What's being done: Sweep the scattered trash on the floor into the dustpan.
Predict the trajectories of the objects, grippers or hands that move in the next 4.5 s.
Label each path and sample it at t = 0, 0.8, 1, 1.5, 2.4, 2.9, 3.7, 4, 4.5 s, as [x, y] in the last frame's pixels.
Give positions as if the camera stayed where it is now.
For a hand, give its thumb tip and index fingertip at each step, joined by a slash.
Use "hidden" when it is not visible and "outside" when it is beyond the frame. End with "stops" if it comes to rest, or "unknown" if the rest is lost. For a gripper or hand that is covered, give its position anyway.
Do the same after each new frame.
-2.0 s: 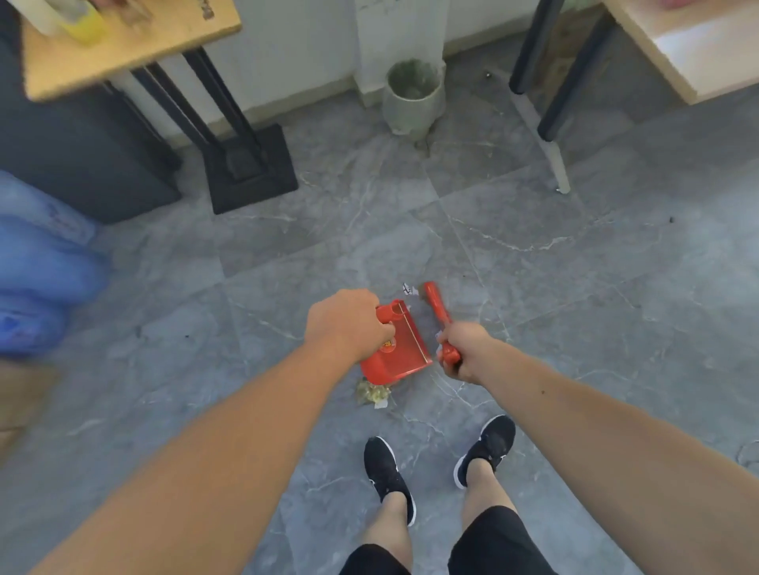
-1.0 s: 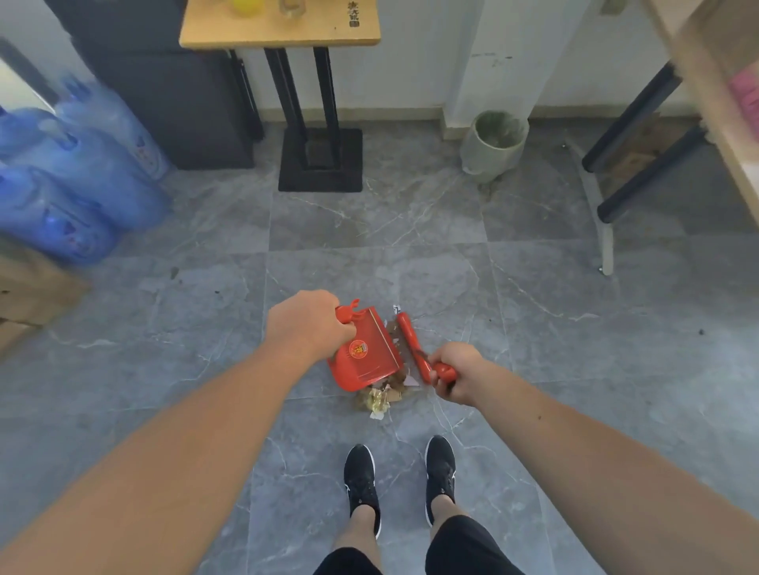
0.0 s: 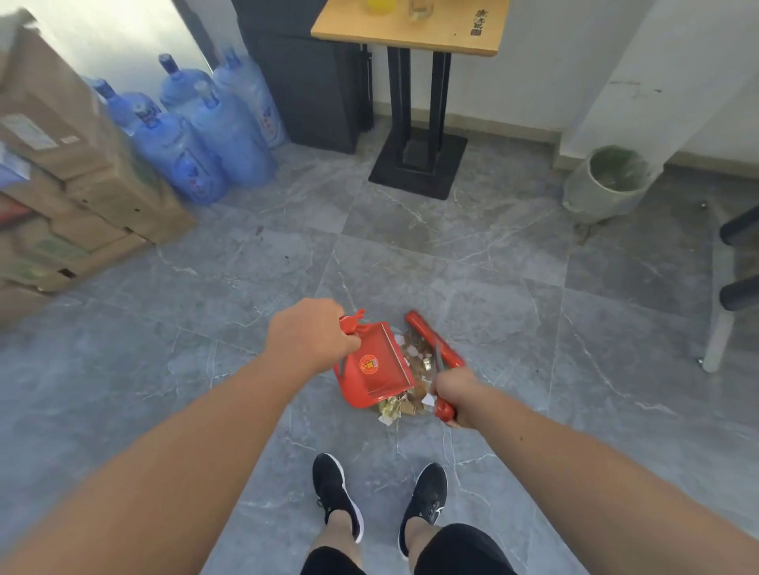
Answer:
red long-handled dustpan: [375, 365] [275, 423] [257, 436] [246, 439] [250, 445] [258, 441] [268, 447] [268, 442] [267, 432]
red broom with metal handle: [436, 347] [367, 393] [358, 397] [343, 410] [326, 407] [336, 412] [338, 426] [349, 411] [374, 421]
pile of paper and cardboard scraps: [412, 385] [412, 385] [412, 385] [412, 385] [412, 385] [378, 406] [360, 424] [356, 425] [329, 435]
left hand: [353, 332]/[333, 333] [258, 395]/[231, 402] [240, 405]/[218, 410] [236, 425]/[212, 430] [242, 430]/[222, 431] [246, 422]/[230, 422] [256, 431]/[236, 434] [260, 421]/[241, 423] [260, 406]/[245, 406]
right hand: [442, 399]/[435, 390] [389, 438]/[385, 434] [379, 445]/[377, 441] [368, 453]/[364, 452] [345, 448]/[344, 444] [372, 456]/[375, 449] [372, 453]/[372, 451] [382, 445]/[383, 441] [396, 448]/[392, 442]

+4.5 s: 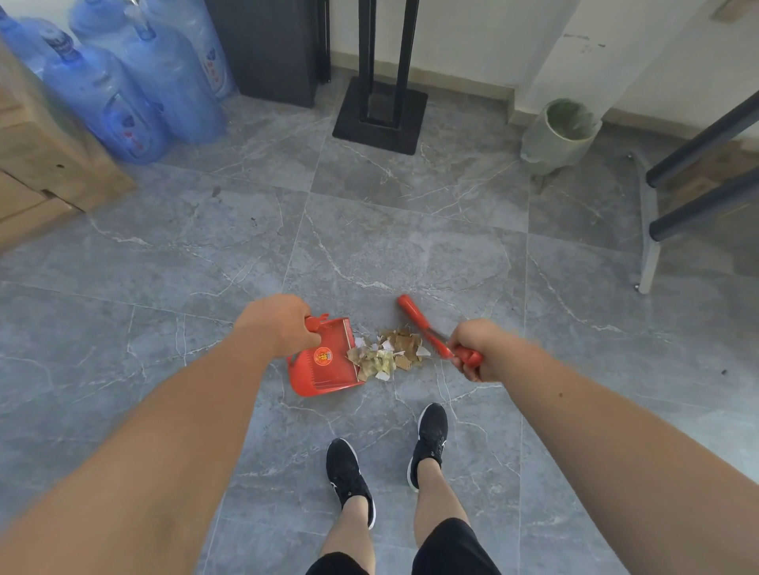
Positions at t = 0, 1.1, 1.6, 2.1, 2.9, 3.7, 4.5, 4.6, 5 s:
red long-handled dustpan: [324, 358] [301, 358] [298, 360] [299, 366] [282, 381] [281, 383] [274, 394] [269, 394] [254, 398]
red broom with metal handle: [432, 333] [377, 337] [348, 342] [334, 347] [378, 344] [342, 365] [364, 340] [353, 341] [320, 329]
pile of paper and cardboard scraps: [387, 354] [348, 356] [335, 357] [327, 360] [332, 369] [328, 369] [334, 366] stops
left hand: [312, 333]/[296, 335] [277, 354]/[258, 353] [291, 341]/[272, 341] [288, 346]/[267, 347] [269, 357]/[249, 359] [264, 363]/[244, 367] [272, 365]/[255, 368] [273, 364]/[257, 365] [266, 365]/[246, 366]
right hand: [459, 353]/[453, 349] [383, 362]/[377, 354] [365, 368]/[362, 358] [356, 369]/[353, 356] [396, 371]/[396, 364] [355, 395]/[356, 386] [391, 359]/[391, 355] [384, 356]/[381, 355] [355, 342]/[355, 339]

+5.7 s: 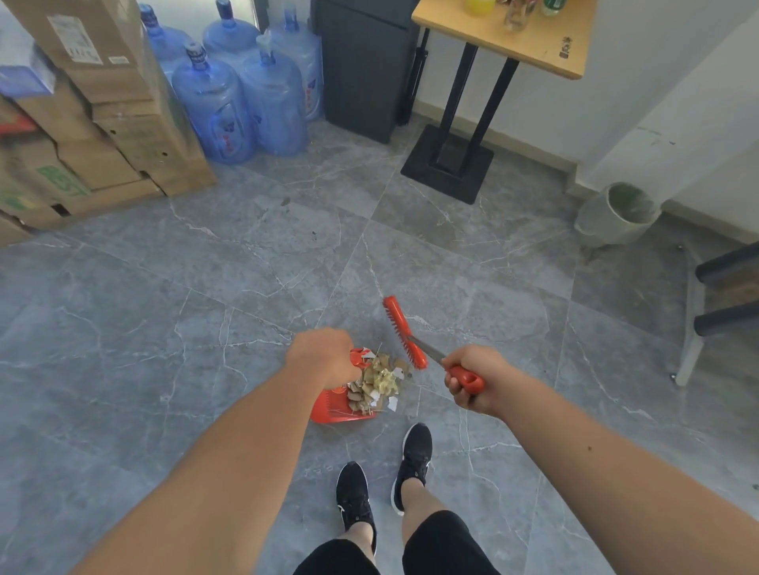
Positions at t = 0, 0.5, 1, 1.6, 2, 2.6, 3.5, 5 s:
red long-handled dustpan: [339, 395] [346, 391] [348, 402] [346, 408] [342, 410] [330, 401] [332, 406] [395, 369]
red broom with metal handle: [419, 343] [414, 378] [393, 402] [423, 396] [419, 393] [373, 391] [398, 381] [477, 367]
pile of paper and cardboard scraps: [377, 383] [374, 384] [351, 396] [352, 393] [347, 396] [337, 384] [337, 388] [382, 351]
left hand: [354, 368]/[338, 364] [352, 367]/[336, 368] [352, 377]/[335, 377] [331, 387]/[312, 389] [313, 384]/[295, 389] [296, 390]/[278, 401] [315, 395]/[286, 404] [367, 352]/[341, 366]
right hand: [446, 371]/[447, 368] [431, 416]/[433, 411] [418, 431]/[423, 431] [446, 427]/[454, 424] [428, 434]/[432, 425] [392, 442]/[395, 441] [408, 411]/[408, 403] [511, 386]/[508, 380]

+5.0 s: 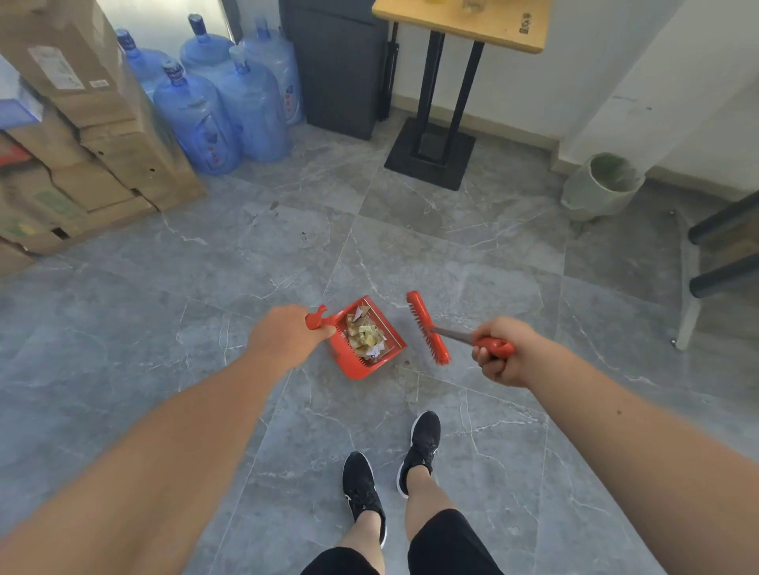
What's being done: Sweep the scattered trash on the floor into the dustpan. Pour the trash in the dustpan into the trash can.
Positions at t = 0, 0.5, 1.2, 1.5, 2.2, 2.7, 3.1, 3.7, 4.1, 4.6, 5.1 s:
red long-handled dustpan: [362, 339] [479, 291] [683, 215] [736, 172] outside outside outside outside outside stops
red broom with metal handle: [442, 332] [553, 303] [746, 239] outside outside outside outside outside outside stops
pile of paper and cardboard scraps: [365, 334] [485, 290] [688, 216] [742, 174] outside outside outside outside outside outside outside
left hand: [335, 325]/[309, 340] [459, 261]/[431, 268] [669, 176]/[645, 178] [734, 131]/[710, 133] outside outside outside outside outside outside outside
right hand: [474, 345]/[472, 341] [595, 326]/[597, 323] outside outside outside outside outside outside outside outside outside

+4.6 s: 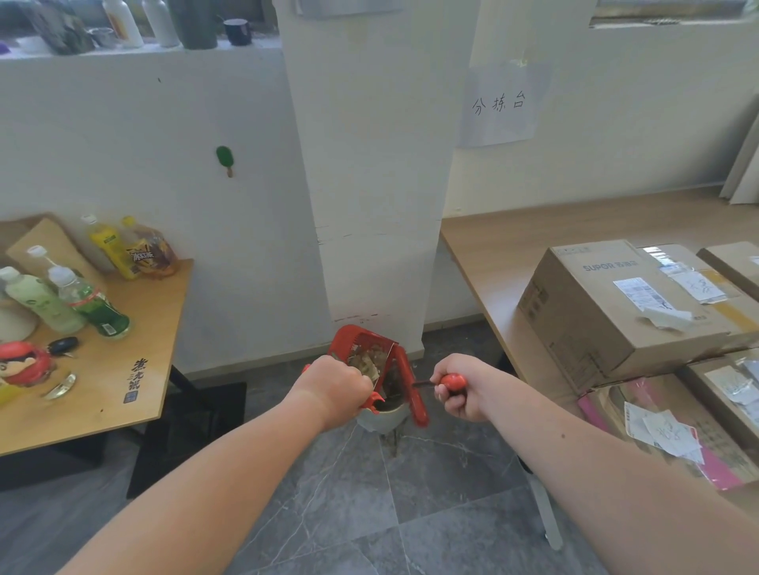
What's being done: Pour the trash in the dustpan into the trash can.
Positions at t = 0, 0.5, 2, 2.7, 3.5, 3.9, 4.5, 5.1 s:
red long-handled dustpan: [362, 357] [367, 357] [371, 355] [373, 349] [368, 349] [367, 350] [375, 348] [390, 338]
red broom with metal handle: [415, 385] [419, 389] [422, 391] [420, 388] [417, 390] [425, 386] [424, 391] [436, 385]
pile of paper and cardboard scraps: [366, 365] [374, 366] [381, 371] [387, 374] [383, 379] [386, 382] [389, 394] [389, 394]
left hand: [360, 391]/[350, 389] [367, 397]/[359, 399] [370, 411]/[366, 413] [364, 391]/[363, 395] [356, 387]/[353, 389] [357, 387]/[353, 393] [367, 391]/[362, 393] [378, 378]/[372, 381]
right hand: [438, 387]/[436, 384] [443, 389]/[442, 385] [441, 389]/[440, 385] [439, 381]/[444, 375] [441, 382]/[443, 378] [447, 383]/[449, 378] [450, 385]/[453, 380] [457, 374]/[462, 367]

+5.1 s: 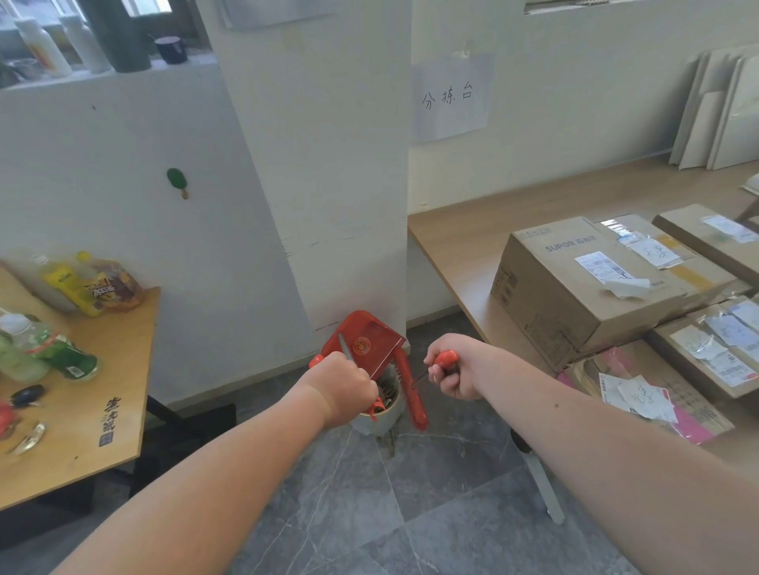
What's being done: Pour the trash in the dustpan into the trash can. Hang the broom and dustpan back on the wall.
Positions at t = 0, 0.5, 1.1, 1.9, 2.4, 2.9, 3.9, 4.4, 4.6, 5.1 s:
red long-handled dustpan: [362, 344] [360, 346] [376, 337] [374, 354] [353, 368] [301, 365] [159, 336] [183, 308] [193, 298] [206, 296]
red broom with metal handle: [412, 384] [409, 390] [419, 385] [412, 381] [394, 343] [333, 323] [121, 278] [148, 251] [167, 242] [183, 246]
left hand: [354, 385]/[349, 389] [353, 381]/[355, 385] [364, 374]/[363, 379] [363, 338]/[350, 336] [324, 297]/[303, 297] [262, 272]/[242, 278] [139, 235]/[113, 254] [150, 213]/[139, 226] [173, 214]/[152, 223] [188, 221]/[172, 231]
right hand: [431, 370]/[435, 364] [429, 370]/[434, 364] [433, 365]/[438, 360] [431, 352]/[439, 344] [395, 306]/[397, 309] [299, 233]/[306, 277] [73, 189]/[90, 211] [116, 178]/[129, 198] [143, 182]/[152, 198] [160, 190]/[171, 204]

